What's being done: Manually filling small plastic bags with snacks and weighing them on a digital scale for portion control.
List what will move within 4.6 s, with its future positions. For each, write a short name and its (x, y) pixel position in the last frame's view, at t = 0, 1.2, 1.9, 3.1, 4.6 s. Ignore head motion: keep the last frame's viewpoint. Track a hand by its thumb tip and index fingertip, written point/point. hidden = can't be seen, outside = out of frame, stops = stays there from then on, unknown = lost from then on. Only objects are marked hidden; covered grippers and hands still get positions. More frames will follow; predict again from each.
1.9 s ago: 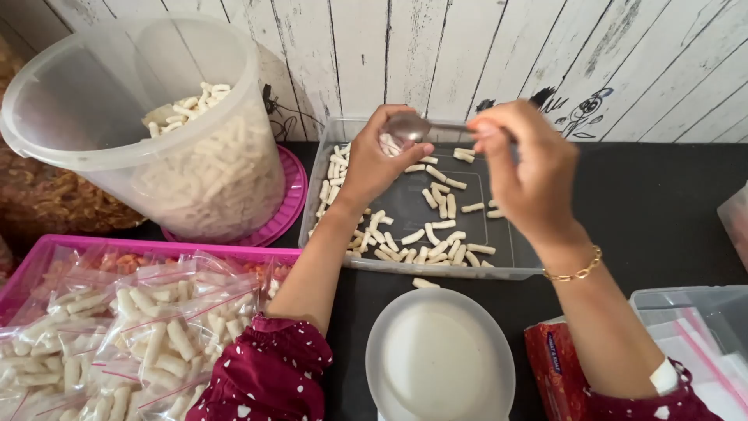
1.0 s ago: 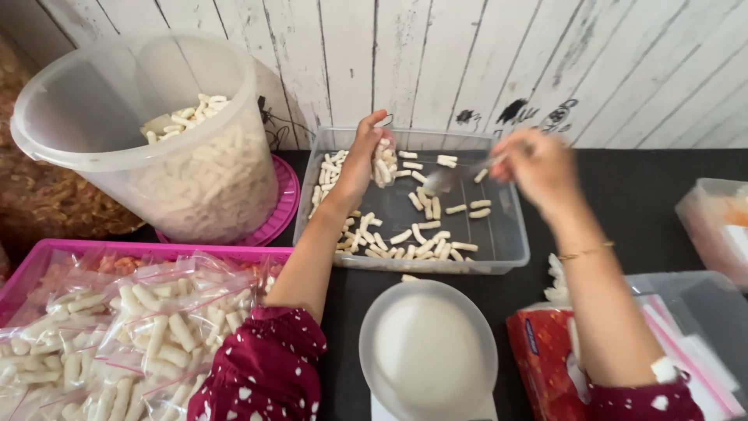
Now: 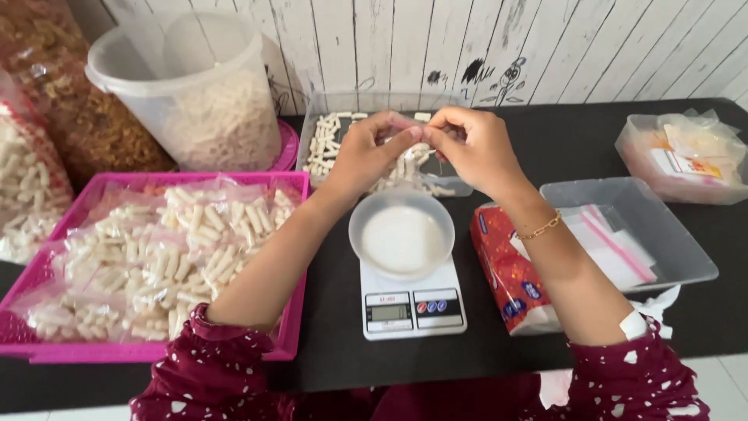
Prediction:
small clear zip bag: (409, 158) (398, 228) (394, 232) (386, 243) (398, 223)
left hand: (418, 132)/(420, 130) (360, 156)/(361, 150) (384, 203)/(387, 193) (388, 220)/(387, 218) (401, 202)/(398, 197)
right hand: (423, 132)/(426, 142) (426, 186)/(423, 191) (403, 214)/(403, 204) (409, 245)/(406, 231) (413, 205)/(413, 201)

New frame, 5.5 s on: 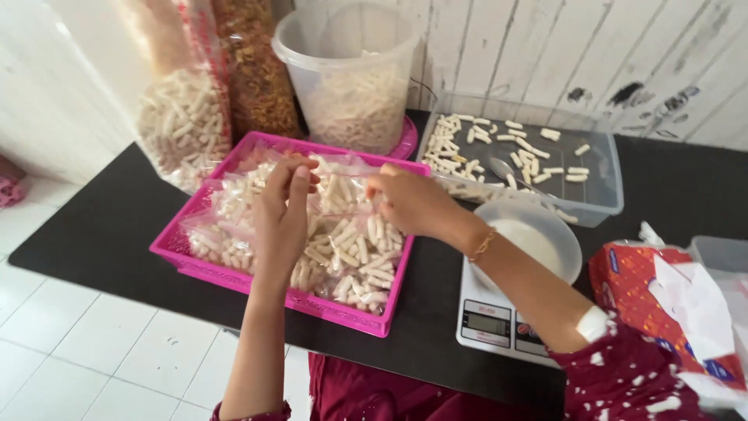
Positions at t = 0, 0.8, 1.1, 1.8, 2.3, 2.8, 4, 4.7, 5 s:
small clear zip bag: hidden outside outside (648, 111) (544, 120) (533, 134) (540, 134) (543, 149) (517, 116)
left hand: (300, 168)/(316, 164) outside outside/(733, 249) (647, 114)/(641, 121) (553, 112)/(543, 113) (537, 124)/(542, 129) (541, 132)/(538, 116) (544, 160)/(543, 139) (542, 124)/(518, 113)
right hand: (383, 210)/(371, 199) outside outside (665, 109)/(666, 106) (546, 122)/(548, 118) (537, 136)/(540, 136) (558, 138)/(544, 137) (541, 150)/(536, 148) (549, 161)/(551, 166)

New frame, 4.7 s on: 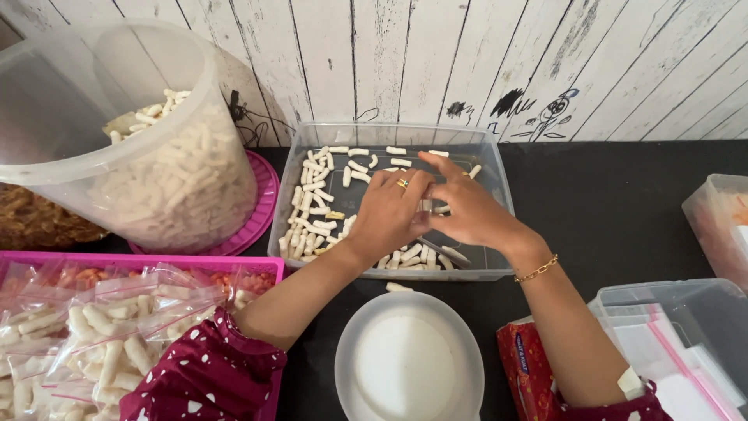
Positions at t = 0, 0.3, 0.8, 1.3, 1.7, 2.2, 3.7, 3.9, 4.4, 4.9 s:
metal spoon: (432, 246) (432, 246) (400, 208) (368, 231) (402, 195) (371, 190) (398, 225) (394, 224) (398, 184) (363, 193)
small clear zip bag: (425, 208) (383, 174) (328, 196) (321, 193) (316, 191) (334, 197) (330, 201) (322, 196) (335, 202) (331, 201)
left hand: (432, 213)/(424, 193) (416, 182)/(385, 169) (370, 217)/(331, 191) (361, 209)/(322, 190) (355, 200)/(319, 193) (367, 219)/(335, 193) (362, 215)/(343, 198) (359, 204)/(336, 188) (363, 223)/(339, 200) (371, 219)/(351, 193)
right hand: (421, 216)/(417, 210) (436, 221)/(440, 222) (425, 209)/(421, 210) (385, 225)/(382, 216) (453, 167)/(441, 172) (412, 166)/(400, 174) (418, 196)/(410, 209) (426, 193)/(416, 202) (450, 149)/(440, 159) (419, 179)/(406, 182)

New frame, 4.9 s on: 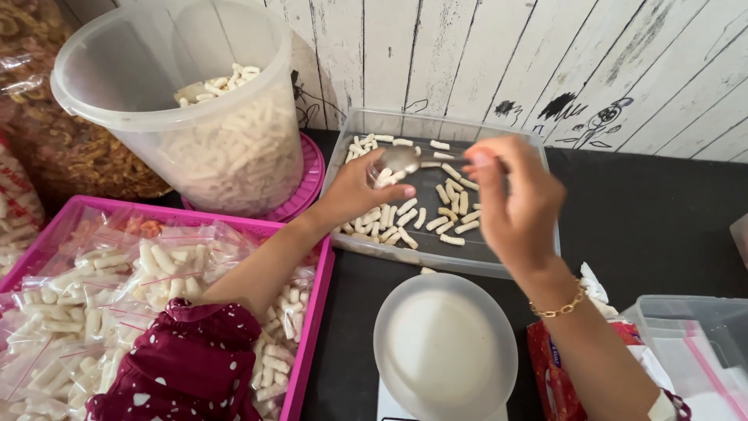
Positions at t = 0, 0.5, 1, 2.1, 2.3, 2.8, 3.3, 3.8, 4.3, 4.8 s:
metal spoon: (435, 159) (422, 175) (456, 149) (476, 156) (440, 163) (455, 154) (447, 150) (453, 157) (459, 146) (449, 220)
small clear zip bag: (385, 177) (383, 182) (372, 173) (376, 171) (384, 178) (384, 176) (381, 175) (383, 180) (376, 179) (398, 185)
left hand: (421, 197)/(403, 172) (415, 201)/(402, 181) (406, 191)/(388, 176) (407, 188)/(384, 169) (411, 202)/(389, 176) (408, 195)/(389, 170) (407, 188)/(386, 170) (414, 197)/(398, 168) (408, 193)/(401, 175) (404, 158)/(426, 150)
right hand: (487, 153)/(471, 157) (453, 164)/(444, 171) (519, 130)/(500, 143) (534, 136)/(519, 145) (488, 140)/(475, 154) (514, 132)/(496, 147) (513, 138)/(497, 146) (529, 134)/(512, 147) (542, 126)/(526, 134) (493, 215)/(487, 217)

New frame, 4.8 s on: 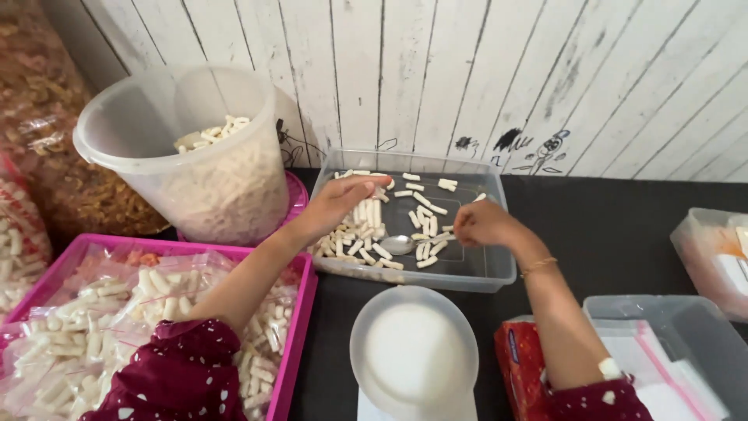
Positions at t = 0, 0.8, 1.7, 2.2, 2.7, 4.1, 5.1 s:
metal spoon: (423, 241) hidden (411, 270) (411, 270) (411, 270) (436, 209) (418, 175)
small clear zip bag: (368, 208) (412, 295) (418, 328) (418, 314) (396, 207) (366, 200) (370, 198)
left hand: (372, 186)/(391, 179) (408, 240)/(406, 226) (385, 277)/(367, 277) (382, 279)/(368, 278) (422, 233)/(390, 198) (386, 209)/(373, 197) (390, 213)/(383, 194)
right hand: (461, 234)/(456, 237) (423, 270)/(422, 262) (440, 258)/(444, 268) (423, 288)/(426, 282) (413, 190)/(414, 199) (470, 207)/(462, 216) (462, 183)/(451, 182)

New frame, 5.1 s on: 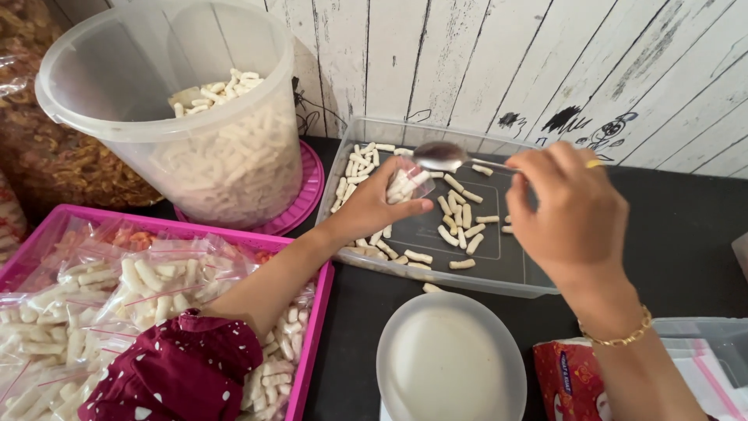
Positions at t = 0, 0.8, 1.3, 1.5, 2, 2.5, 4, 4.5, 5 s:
metal spoon: (479, 161) (476, 170) (449, 184) (477, 155) (463, 179) (495, 178) hidden (421, 341) hidden
small clear zip bag: (407, 184) (402, 175) (404, 179) (403, 179) (399, 181) (398, 195) (366, 417) (144, 380) hidden
left hand: (431, 204)/(421, 177) (422, 185)/(412, 163) (425, 188)/(413, 165) (420, 181)/(417, 170) (425, 190)/(416, 176) (431, 188)/(421, 185) (358, 367)/(353, 354) outside (541, 315)/(537, 304)
right hand: (528, 173)/(515, 171) (522, 189)/(510, 183) (484, 204)/(472, 198) (521, 179)/(509, 173) (513, 191)/(498, 188) (525, 196)/(525, 187) (390, 344)/(394, 345) (174, 348)/(178, 344) (672, 390)/(663, 368)

